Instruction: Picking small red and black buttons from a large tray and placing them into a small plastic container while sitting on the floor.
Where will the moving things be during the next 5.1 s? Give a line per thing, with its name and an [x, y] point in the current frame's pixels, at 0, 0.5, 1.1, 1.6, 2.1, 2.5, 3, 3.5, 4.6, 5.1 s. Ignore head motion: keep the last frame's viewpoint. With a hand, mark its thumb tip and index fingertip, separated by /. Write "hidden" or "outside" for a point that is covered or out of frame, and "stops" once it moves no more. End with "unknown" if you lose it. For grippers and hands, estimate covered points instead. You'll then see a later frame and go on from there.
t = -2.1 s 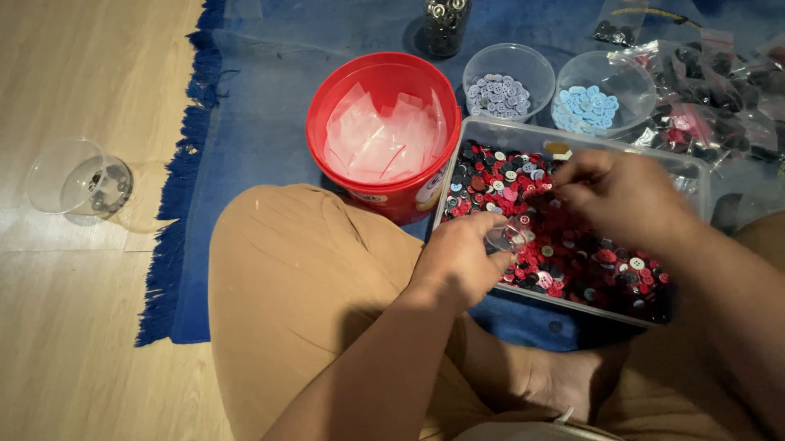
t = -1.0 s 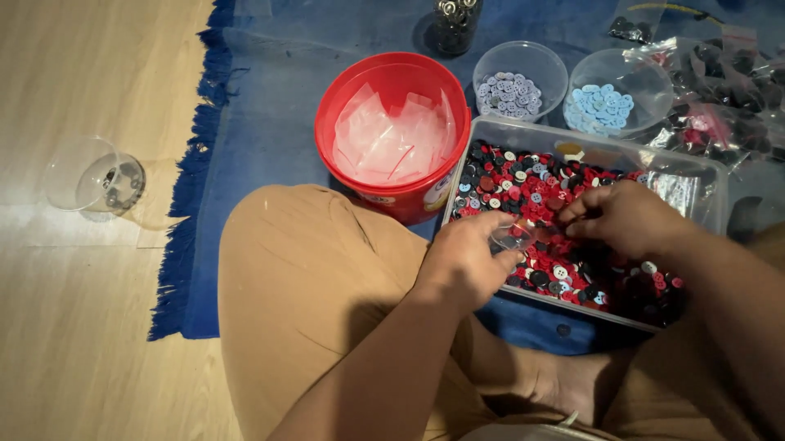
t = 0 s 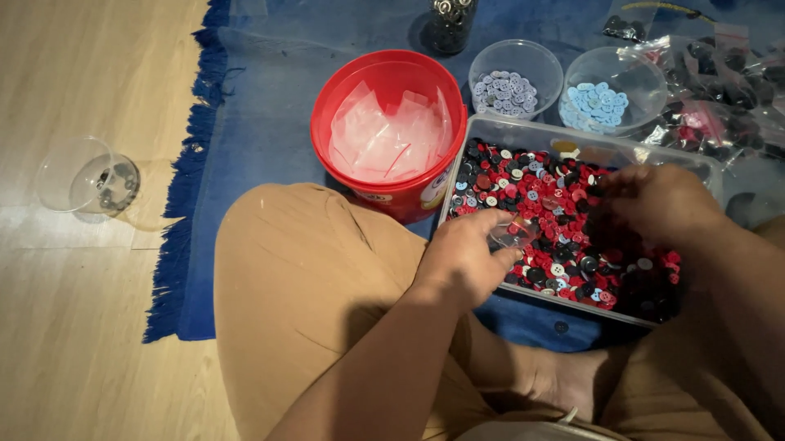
right hand: [608, 209]/[607, 194] [598, 215]/[593, 220] [580, 243]/[579, 244] [543, 244]/[514, 236] [555, 263]/[555, 242] [593, 219]/[585, 224] [539, 234]/[522, 230] [560, 254]/[550, 237] [553, 213]/[556, 225] [600, 203]/[599, 204]

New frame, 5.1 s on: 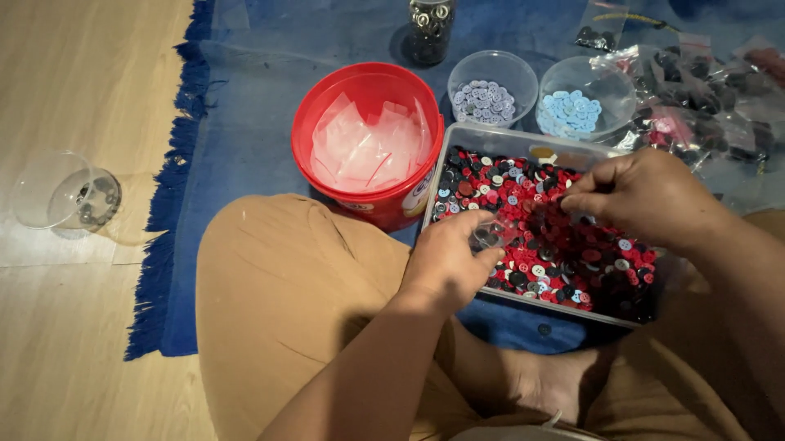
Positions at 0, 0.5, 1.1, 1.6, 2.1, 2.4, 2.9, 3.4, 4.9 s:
small clear zip bag with dark buttons: [492, 234] [483, 247] [485, 248] [495, 212] [492, 228] [494, 231] [502, 246] [495, 246] [479, 219]
left hand: [491, 256]/[488, 218] [498, 263]/[495, 227] [496, 263]/[497, 229] [497, 234]/[494, 211] [498, 251]/[494, 225] [495, 256]/[492, 231] [501, 270]/[503, 242] [500, 265]/[506, 235] [486, 237]/[480, 209]
right hand: [575, 207]/[574, 207] [502, 254]/[500, 253] [504, 256]/[493, 261] [576, 207]/[557, 200] [565, 277]/[558, 267] [597, 274]/[579, 273] [574, 260]/[563, 262] [558, 252]/[514, 237] [597, 217]/[576, 216]

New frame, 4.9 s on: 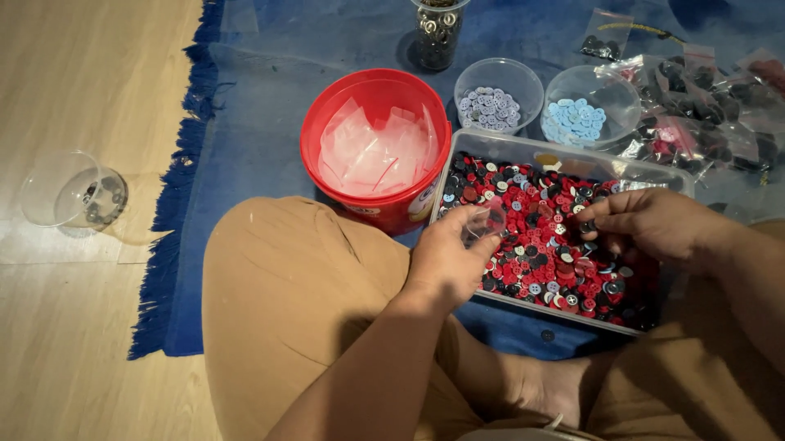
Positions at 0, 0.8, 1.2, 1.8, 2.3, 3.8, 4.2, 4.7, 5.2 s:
small clear zip bag with dark buttons: [483, 225] [487, 228] [487, 228] [498, 237] [496, 246] [609, 107] [722, 96] stops
small clear zip bag: hidden hidden hidden hidden hidden hidden hidden [532, 205] [515, 240]
left hand: [491, 243]/[485, 215] [493, 246]/[487, 220] [495, 248]/[490, 219] [497, 262]/[501, 235] [496, 263]/[506, 225] [451, 139]/[461, 107] [383, 173]/[387, 170] [521, 175]/[533, 170] [498, 237]/[486, 232]
right hand: [601, 225]/[580, 224] [570, 256]/[563, 251] [564, 256]/[547, 251] [546, 229]/[545, 231] [533, 256]/[503, 239] [641, 124]/[644, 133] [643, 159]/[641, 145] [517, 233]/[497, 218] [522, 221]/[519, 241]

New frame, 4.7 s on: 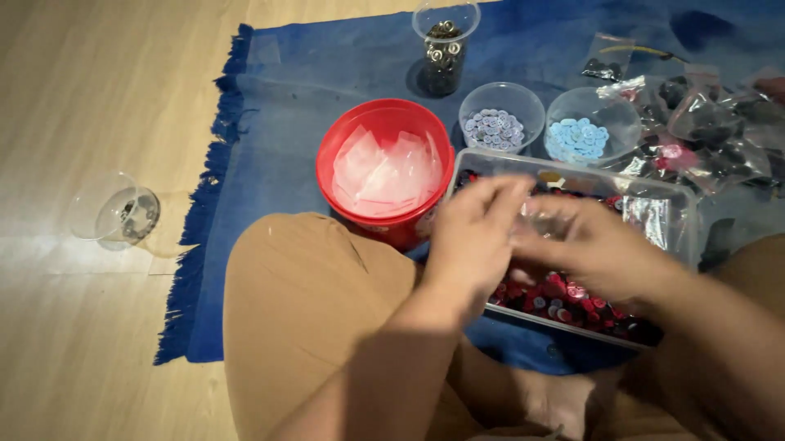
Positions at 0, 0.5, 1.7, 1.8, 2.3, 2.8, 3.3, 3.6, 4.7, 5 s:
small clear zip bag: [530, 220] [517, 254] [495, 246] [496, 247] [502, 265] [499, 263] [501, 253] [503, 253] [469, 241] [469, 239]
left hand: [519, 192]/[532, 188] [500, 251]/[491, 247] [491, 257]/[490, 269] [494, 259]/[492, 271] [497, 263]/[504, 280] [499, 276]/[490, 291] [493, 265]/[492, 250] [508, 278]/[502, 223] [485, 259]/[463, 218] [480, 257]/[462, 223]
right hand: [516, 247]/[498, 232] [523, 236]/[521, 256] [504, 286]/[507, 282] [507, 281]/[509, 283] [514, 247]/[513, 260] [510, 271]/[508, 258] [515, 256]/[518, 250] [522, 257]/[519, 256] [533, 277]/[512, 269] [579, 247]/[565, 236]

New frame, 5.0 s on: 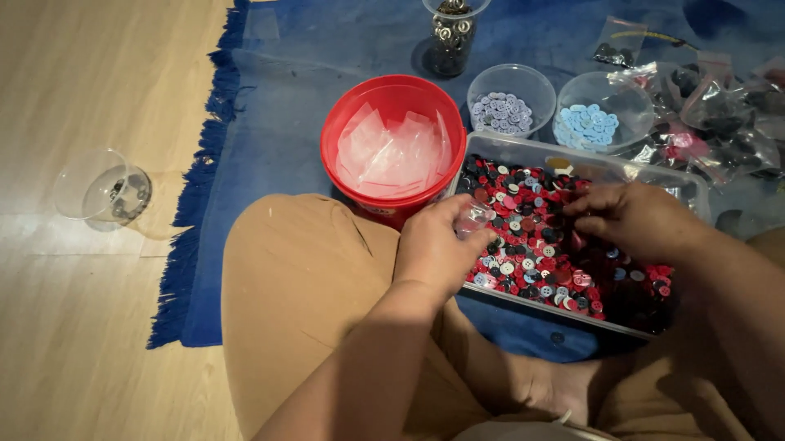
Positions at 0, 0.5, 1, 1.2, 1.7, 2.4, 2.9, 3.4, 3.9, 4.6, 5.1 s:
small clear zip bag: [473, 218] [484, 229] [489, 230] [489, 231] [487, 232] [492, 233] [487, 227] [480, 224] [488, 238] [492, 237] [500, 237]
left hand: [486, 236]/[467, 202] [491, 246]/[480, 211] [495, 249]/[481, 209] [496, 250]/[482, 210] [495, 251]/[482, 211] [494, 261]/[489, 214] [491, 251]/[484, 203] [493, 243]/[478, 201] [489, 260]/[487, 219] [491, 259]/[488, 221] [500, 258]/[496, 221]
right hand: [583, 227]/[569, 216] [510, 255]/[516, 251] [532, 232]/[520, 235] [533, 246]/[529, 243] [582, 214]/[578, 208] [550, 210]/[543, 213] [532, 199]/[520, 197] [495, 260]/[499, 258] [502, 234]/[496, 233] [559, 207]/[553, 212] [568, 214]/[554, 209]

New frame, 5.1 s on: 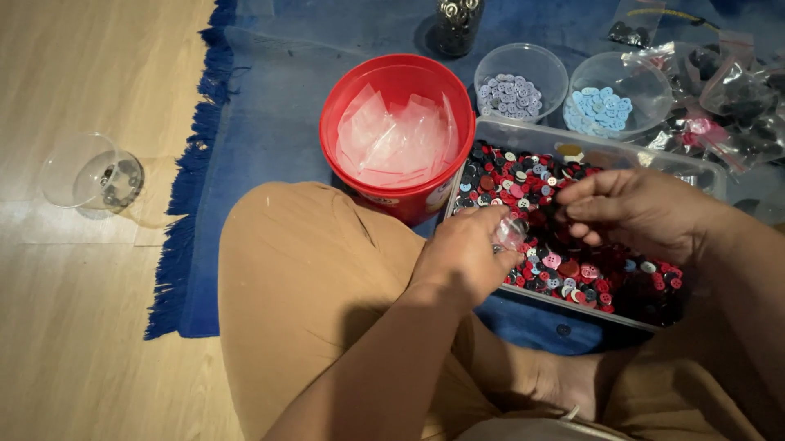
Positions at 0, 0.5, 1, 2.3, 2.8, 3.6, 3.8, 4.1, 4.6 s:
left hand: [509, 255]/[505, 216] [514, 252]/[503, 211] [514, 248]/[500, 208] [512, 261]/[507, 210] [510, 258]/[507, 210] [504, 254]/[500, 204] stops
right hand: [579, 209]/[564, 203] [539, 209]/[527, 207] [557, 238]/[558, 220] [544, 221]/[533, 217] [541, 204]/[531, 200] [544, 218]/[537, 216] [524, 221]/[511, 221] [531, 237]/[527, 230] [549, 219]/[551, 219]

